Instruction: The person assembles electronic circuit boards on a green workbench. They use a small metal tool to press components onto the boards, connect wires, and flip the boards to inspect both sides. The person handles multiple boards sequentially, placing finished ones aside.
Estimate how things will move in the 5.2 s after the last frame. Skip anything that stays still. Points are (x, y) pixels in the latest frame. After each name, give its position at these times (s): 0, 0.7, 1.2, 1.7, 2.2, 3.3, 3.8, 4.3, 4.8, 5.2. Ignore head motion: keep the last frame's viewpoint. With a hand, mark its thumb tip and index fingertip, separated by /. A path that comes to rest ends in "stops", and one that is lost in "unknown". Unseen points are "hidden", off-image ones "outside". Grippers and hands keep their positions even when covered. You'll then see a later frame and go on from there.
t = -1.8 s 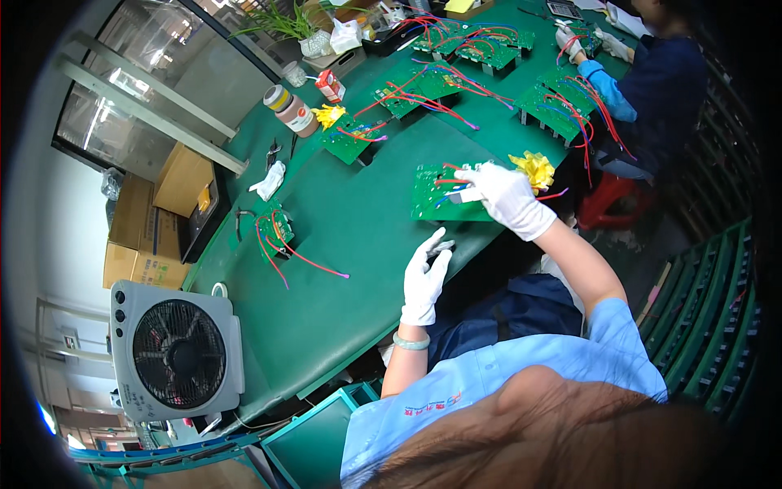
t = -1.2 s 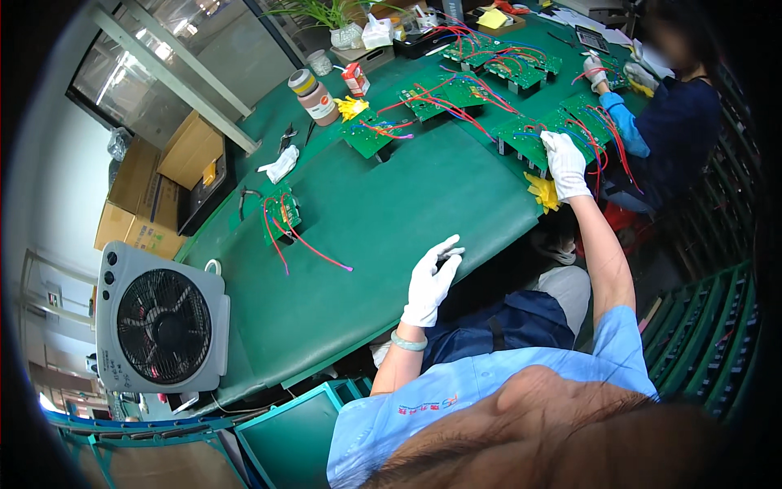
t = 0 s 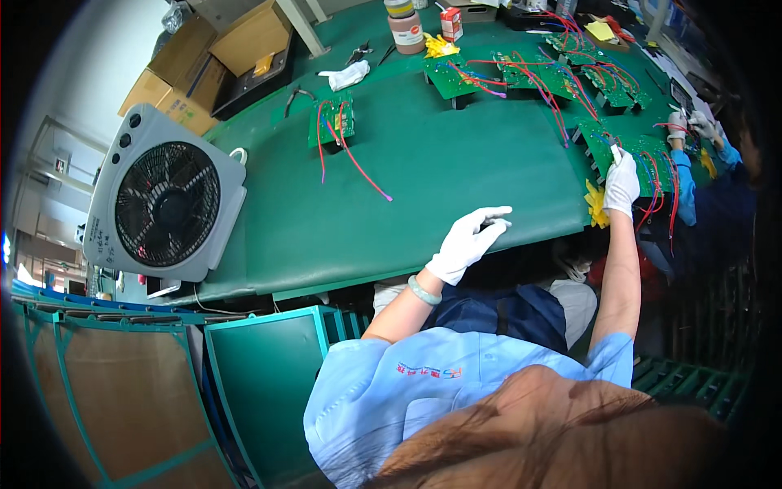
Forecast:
green circuit board with wires: (332, 120) (332, 120) (334, 115) (372, 146) (392, 159) stops
small metal blade tool with white handle: (615, 153) (485, 211) (475, 209) (490, 191) (544, 212) (526, 264) (527, 263) (541, 266) (555, 268) (558, 283)
left hand: (504, 228)/(508, 212) (300, 137)/(293, 135) (328, 113)/(340, 121) (380, 162)/(384, 167) (383, 193)/(351, 177) (459, 107)/(444, 88) (499, 131)/(492, 115) (558, 224)/(569, 192) (561, 251)/(586, 228) (539, 275)/(559, 263)
right hand: (614, 155)/(618, 150) (493, 211)/(498, 196) (490, 214)/(494, 201) (502, 199)/(506, 190) (560, 217)/(569, 201) (529, 259)/(541, 234) (530, 256)/(539, 235) (550, 268)/(556, 254) (557, 286)/(562, 271) (560, 296)/(568, 283)

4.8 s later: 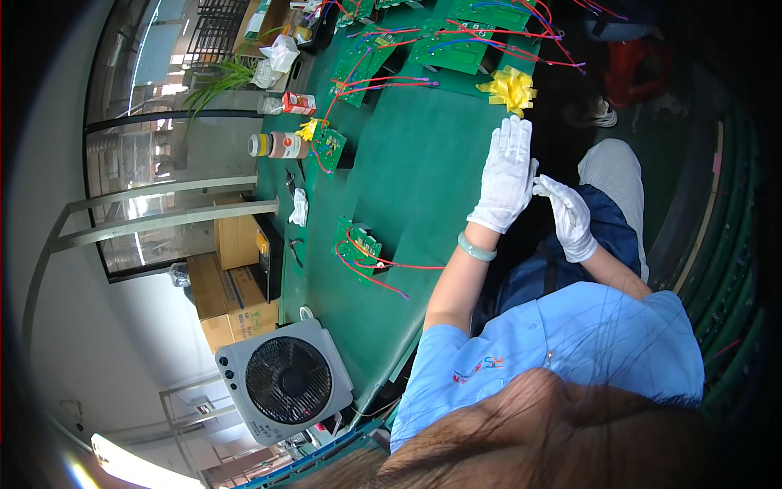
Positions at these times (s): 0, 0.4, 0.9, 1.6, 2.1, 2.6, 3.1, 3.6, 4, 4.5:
green circuit board with wires: (359, 248) (359, 248) (359, 248) (365, 248) (371, 242) (373, 242) (435, 230) stops
small metal blade tool with white handle: (538, 188) (556, 195) (548, 202) (532, 183) (519, 169) (462, 249) (504, 149) (450, 240) (441, 232) (439, 230)
small strip of yellow tape: hidden hidden (362, 246) (370, 245) (377, 238) (379, 237) (445, 214) (449, 210) (448, 212) (445, 216)
left hand: (532, 163)/(524, 122) (544, 195)/(551, 164) (535, 216)/(543, 184) (329, 249)/(328, 238) (332, 259)/(323, 255) (331, 252)/(335, 238) (381, 233)/(384, 223) (390, 233)/(392, 218) (389, 236)/(389, 218) (395, 240)/(383, 219)
right hand: (556, 199)/(546, 183) (570, 202)/(563, 185) (560, 206)/(551, 185) (462, 269)/(439, 254) (526, 177)/(515, 156) (460, 242)/(439, 231) (492, 150)/(491, 119) (462, 247)/(447, 222) (452, 238)/(442, 222) (454, 234)/(443, 223)

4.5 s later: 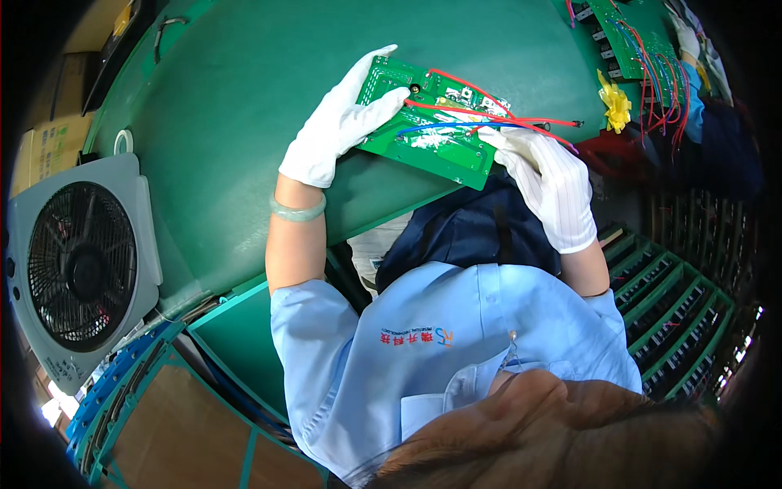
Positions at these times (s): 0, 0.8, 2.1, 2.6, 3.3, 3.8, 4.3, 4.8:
green circuit board with wires: (430, 121) (431, 120) (439, 120) (423, 101) (424, 107) (441, 113) stops
small metal blade tool with white handle: (491, 137) (493, 136) (536, 179) (627, 140) (548, 178) (524, 142) (530, 149) (506, 128)
small strip of yellow tape: (456, 112) (458, 109) (517, 146) (618, 116) hidden hidden hidden hidden
left hand: (410, 94)/(393, 52) (409, 92)/(394, 54) (417, 94)/(395, 53) (398, 78)/(375, 45) (376, 64)/(373, 51) (388, 73)/(381, 46) (392, 82)/(382, 49) (392, 84)/(385, 52)
right hand: (510, 158)/(512, 137) (509, 153)/(510, 131) (551, 182)/(534, 149) (617, 135)/(625, 115) (564, 176)/(558, 156) (525, 145)/(528, 130) (528, 149)/(531, 137) (521, 140)/(521, 126)

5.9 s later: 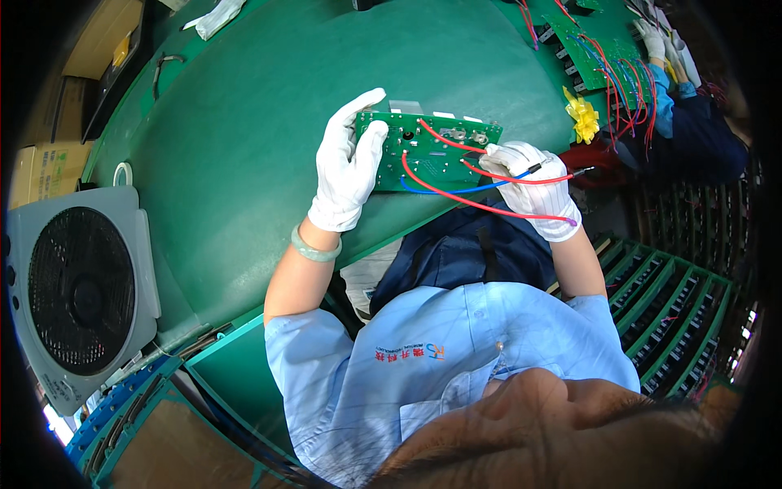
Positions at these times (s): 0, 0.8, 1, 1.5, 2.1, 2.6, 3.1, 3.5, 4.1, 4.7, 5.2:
green circuit board with wires: (428, 153) (428, 152) (426, 152) (423, 146) (423, 139) (424, 137) (423, 138) (423, 145) (421, 145) (413, 145) (410, 134)
small metal blade tool with white handle: (489, 159) (500, 169) (512, 165) (537, 115) (514, 99) stops
left hand: (379, 129)/(373, 94) (381, 126)/(375, 93) (378, 126)/(371, 91) (351, 108)/(366, 87) (352, 102)/(366, 81) (350, 102)/(365, 81) (350, 101)/(366, 82) (347, 103)/(369, 89) (349, 103)/(368, 92) (343, 102)/(356, 92) (333, 107)/(334, 90)
right hand: (493, 169)/(494, 156) (499, 177)/(501, 157) (514, 172)/(521, 151) (532, 119)/(532, 111) (509, 108)/(508, 93) stops

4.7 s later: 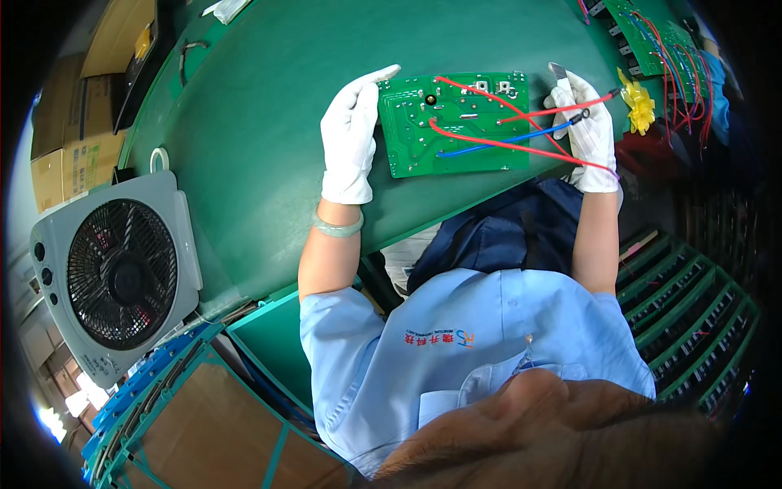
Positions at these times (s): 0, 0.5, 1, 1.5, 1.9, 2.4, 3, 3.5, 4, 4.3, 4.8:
small metal blade tool with white handle: (561, 79) (560, 79) (566, 80) (638, 91) (588, 160) (534, 156) (540, 130) (539, 136) (532, 139) (529, 140) (538, 124)
left hand: (372, 84)/(387, 70) (364, 86)/(364, 68) (369, 92)/(369, 63) (373, 98)/(399, 74) (377, 96)/(401, 77) (384, 97)/(406, 75) (383, 101)/(405, 76) (380, 104)/(406, 77) (386, 105)/(401, 71) (380, 105)/(401, 69) (387, 103)/(406, 78)
right hand: (564, 95)/(560, 73) (558, 93)/(556, 73) (567, 90)/(563, 76) (622, 92)/(631, 85) (584, 153)/(589, 136) (530, 155)/(530, 128) (532, 118)/(531, 98) (526, 123)/(531, 100) (524, 134)/(522, 103) (521, 137)/(522, 102) (525, 136)/(529, 81)

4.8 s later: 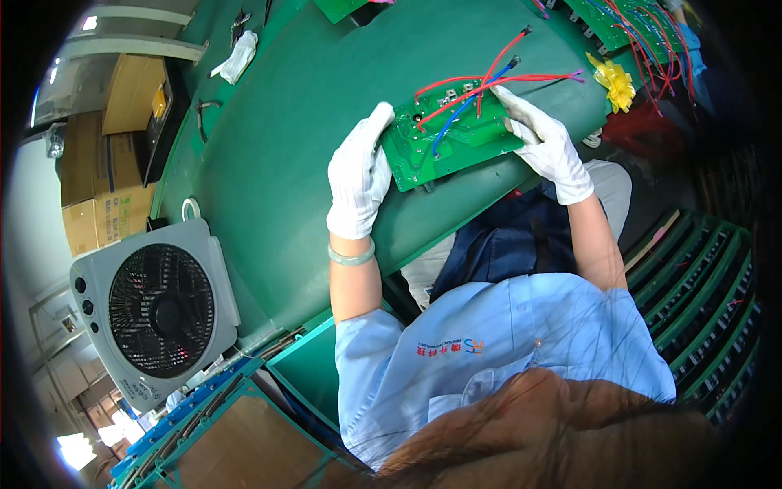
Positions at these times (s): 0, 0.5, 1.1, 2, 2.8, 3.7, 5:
green circuit board with wires: (450, 134) (461, 121) (459, 121) (459, 131) (456, 130) (453, 132) (444, 122)
small metal blade tool with white handle: (519, 130) (562, 107) (562, 106) (533, 116) (452, 104) (450, 107) (560, 87)
left hand: (380, 139)/(391, 114) (407, 145)/(402, 137) (407, 141)/(394, 120) (411, 140)/(388, 114) (411, 135)/(392, 112) unknown
right hand: (511, 143)/(502, 91) (538, 103)/(516, 89) (537, 101)/(515, 87) (529, 132)/(520, 102) (486, 104)/(435, 91) (480, 107)/(436, 94) (556, 113)/(557, 94)

